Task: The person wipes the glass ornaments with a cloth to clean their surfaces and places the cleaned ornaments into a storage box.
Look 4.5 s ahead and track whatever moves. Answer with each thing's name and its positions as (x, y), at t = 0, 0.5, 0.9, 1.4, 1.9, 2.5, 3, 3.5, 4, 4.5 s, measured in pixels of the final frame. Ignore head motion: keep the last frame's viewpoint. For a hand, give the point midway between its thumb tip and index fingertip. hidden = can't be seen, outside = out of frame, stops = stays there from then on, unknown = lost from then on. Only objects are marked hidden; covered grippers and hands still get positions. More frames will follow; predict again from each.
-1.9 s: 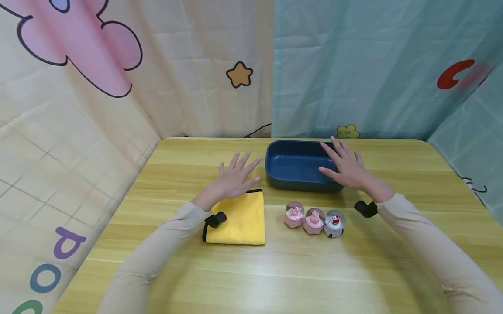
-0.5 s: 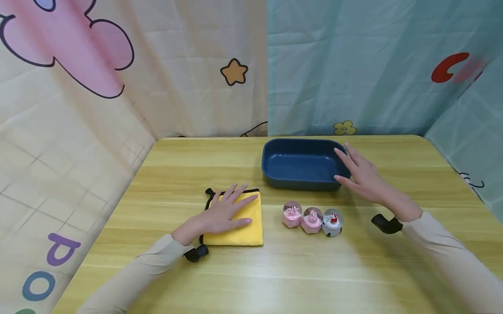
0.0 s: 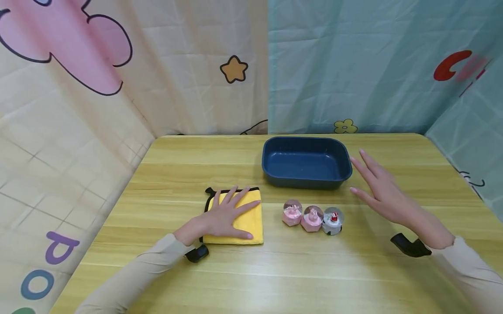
yellow cloth with black trim: (234, 216) (234, 216) (234, 216) (235, 221) (235, 220) (229, 203) (237, 199) (247, 200) (255, 208) (250, 205)
snow globe with white base and red figure: (332, 221) (332, 221) (332, 221) (332, 221) (333, 221) (350, 211) (347, 207) (321, 206) (281, 208) (266, 204)
right hand: (350, 175) (356, 197) (343, 211) (327, 216) (326, 219) (343, 210) (340, 207) (315, 208) (279, 211) (266, 204)

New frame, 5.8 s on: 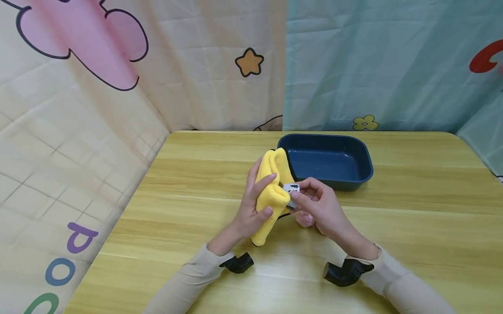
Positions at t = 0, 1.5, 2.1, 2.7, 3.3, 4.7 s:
yellow cloth with black trim: (272, 195) (273, 204) (274, 206) (274, 202) (272, 199) (274, 204)
left hand: (273, 194) (274, 185) (279, 182) (279, 185) (279, 191) (281, 197)
right hand: (291, 193) (286, 203) (289, 207) (288, 204) (287, 199) (291, 197)

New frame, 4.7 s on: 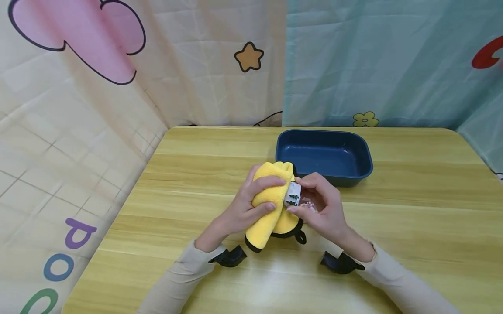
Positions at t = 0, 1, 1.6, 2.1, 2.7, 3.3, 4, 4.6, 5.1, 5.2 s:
right hand: (290, 195) (289, 201) (291, 199) (291, 197) (288, 198) (287, 206) (286, 205) (288, 201) stops

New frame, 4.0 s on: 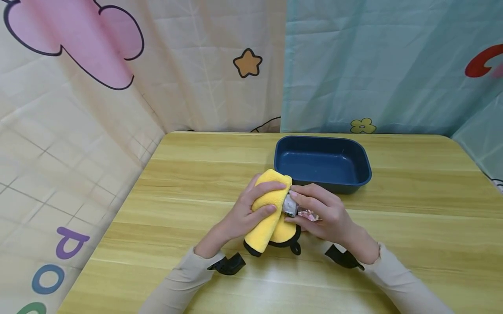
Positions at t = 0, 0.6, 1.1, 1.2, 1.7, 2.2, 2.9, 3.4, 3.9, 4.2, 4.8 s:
yellow cloth with black trim: (270, 209) (271, 209) (272, 209) (272, 209) (272, 209) (271, 211) (270, 211) (271, 210) (274, 208) (274, 208) (279, 197)
snow globe with white base and red figure: (284, 202) (285, 201) (287, 199) (287, 199) (287, 198) (285, 199) (285, 203) (285, 202) (287, 200) (287, 199) (292, 186)
left hand: (281, 198) (281, 199) (282, 203) (282, 204) (282, 202) (281, 200) (280, 199) (280, 196) (283, 195) (282, 195) (287, 185)
right hand: (288, 211) (289, 207) (290, 204) (290, 204) (290, 203) (288, 207) (288, 210) (291, 209) (290, 207) (292, 206) (295, 193)

